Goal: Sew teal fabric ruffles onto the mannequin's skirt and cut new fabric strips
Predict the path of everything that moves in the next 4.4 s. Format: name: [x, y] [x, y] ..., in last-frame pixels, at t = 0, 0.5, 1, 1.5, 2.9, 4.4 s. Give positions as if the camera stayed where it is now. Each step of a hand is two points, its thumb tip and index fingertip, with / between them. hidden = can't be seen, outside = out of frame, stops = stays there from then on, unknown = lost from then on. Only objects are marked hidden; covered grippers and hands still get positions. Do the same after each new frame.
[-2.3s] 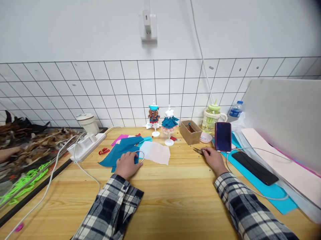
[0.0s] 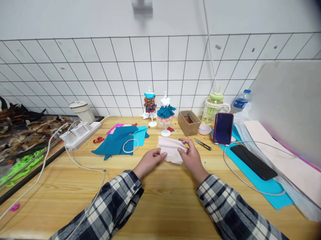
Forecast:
pale pink fabric piece: [171, 149] [167, 153] [171, 164] [155, 148] [163, 151] [159, 148]
black thread snips: [203, 144] [203, 144] [203, 144] [200, 142] [180, 152] [171, 164]
left hand: [166, 153]/[166, 158] [163, 158]/[161, 143] [167, 171]/[179, 157] [161, 158]/[156, 142] [163, 156]/[164, 151] [162, 158]/[159, 143]
right hand: [179, 149]/[180, 144] [178, 147]/[171, 154] [180, 150]/[179, 139] [200, 142]/[201, 139] [173, 157]/[174, 155] [170, 158]/[169, 168]

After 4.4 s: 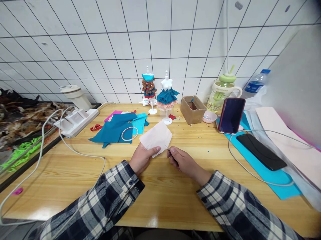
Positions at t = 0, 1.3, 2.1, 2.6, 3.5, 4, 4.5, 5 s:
left hand: [161, 147]/[158, 131] [162, 148]/[158, 132] [163, 150]/[160, 134] [164, 152]/[162, 138] [166, 151]/[162, 135] [161, 146]/[160, 137] stops

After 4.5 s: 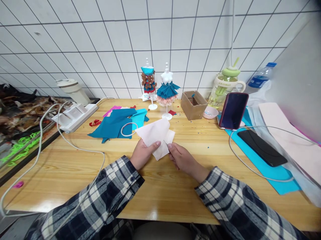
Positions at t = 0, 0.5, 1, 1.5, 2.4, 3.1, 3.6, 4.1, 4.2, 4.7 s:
left hand: [161, 142]/[159, 133] [161, 143]/[159, 134] [162, 144]/[161, 134] [163, 144]/[161, 134] [166, 147]/[165, 137] [163, 144]/[161, 134] [163, 144]/[162, 135] [165, 147]/[164, 139] [165, 146]/[164, 139] [159, 140]/[160, 135]

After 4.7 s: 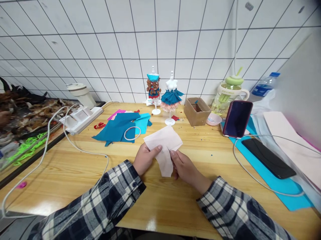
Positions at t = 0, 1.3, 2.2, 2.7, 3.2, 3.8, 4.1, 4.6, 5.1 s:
pale pink fabric piece: [164, 144] [163, 142] [164, 146] [166, 147] [166, 149] [167, 149] [166, 152] stops
right hand: [171, 151]/[170, 161] [171, 150]/[168, 160] [171, 151]/[168, 159] stops

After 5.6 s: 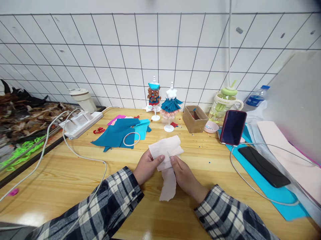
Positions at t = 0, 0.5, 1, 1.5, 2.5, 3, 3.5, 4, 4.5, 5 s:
pale pink fabric piece: [167, 160] [165, 161] [166, 166] [166, 165] [167, 171] [167, 174] [166, 175] [165, 177] [164, 179] [163, 182]
left hand: [165, 156]/[164, 146] [162, 151]/[159, 140] [164, 154]/[161, 141] [166, 156]/[162, 148] [165, 154]/[162, 157] [166, 155]/[163, 159] [166, 155]/[164, 156] [165, 153]/[162, 155] [166, 155]/[164, 156] [167, 156]/[165, 157]

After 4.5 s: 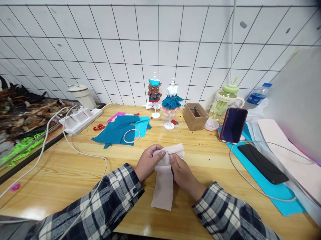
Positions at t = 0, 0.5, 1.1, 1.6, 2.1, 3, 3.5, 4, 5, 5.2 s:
pale pink fabric piece: [164, 175] [162, 180] [162, 185] [161, 186] [159, 146] [152, 143] [158, 143] [154, 140] stops
small pale pink fabric offcut: hidden hidden hidden hidden [175, 155] [174, 147] [173, 151] [166, 155] [166, 141] [162, 138]
black thread snips: [169, 157] [169, 156] [170, 155] [170, 155] [181, 155] [191, 145] [198, 143] [179, 156] [179, 137] [170, 144]
left hand: [167, 151]/[164, 153] [167, 153]/[165, 154] [168, 154]/[166, 155] [168, 154]/[165, 154] [146, 132]/[144, 128] [159, 150]/[160, 149] [154, 153]/[156, 149] [134, 141]/[131, 139] [124, 133]/[120, 137] [103, 126]/[106, 130]
right hand: [170, 155]/[166, 162] [170, 155]/[167, 163] [171, 154]/[169, 163] [172, 154]/[170, 163] [180, 158]/[179, 151] [182, 146]/[183, 148] [194, 144]/[195, 141] [180, 158]/[176, 156] [175, 137]/[172, 137] [169, 146]/[167, 145]

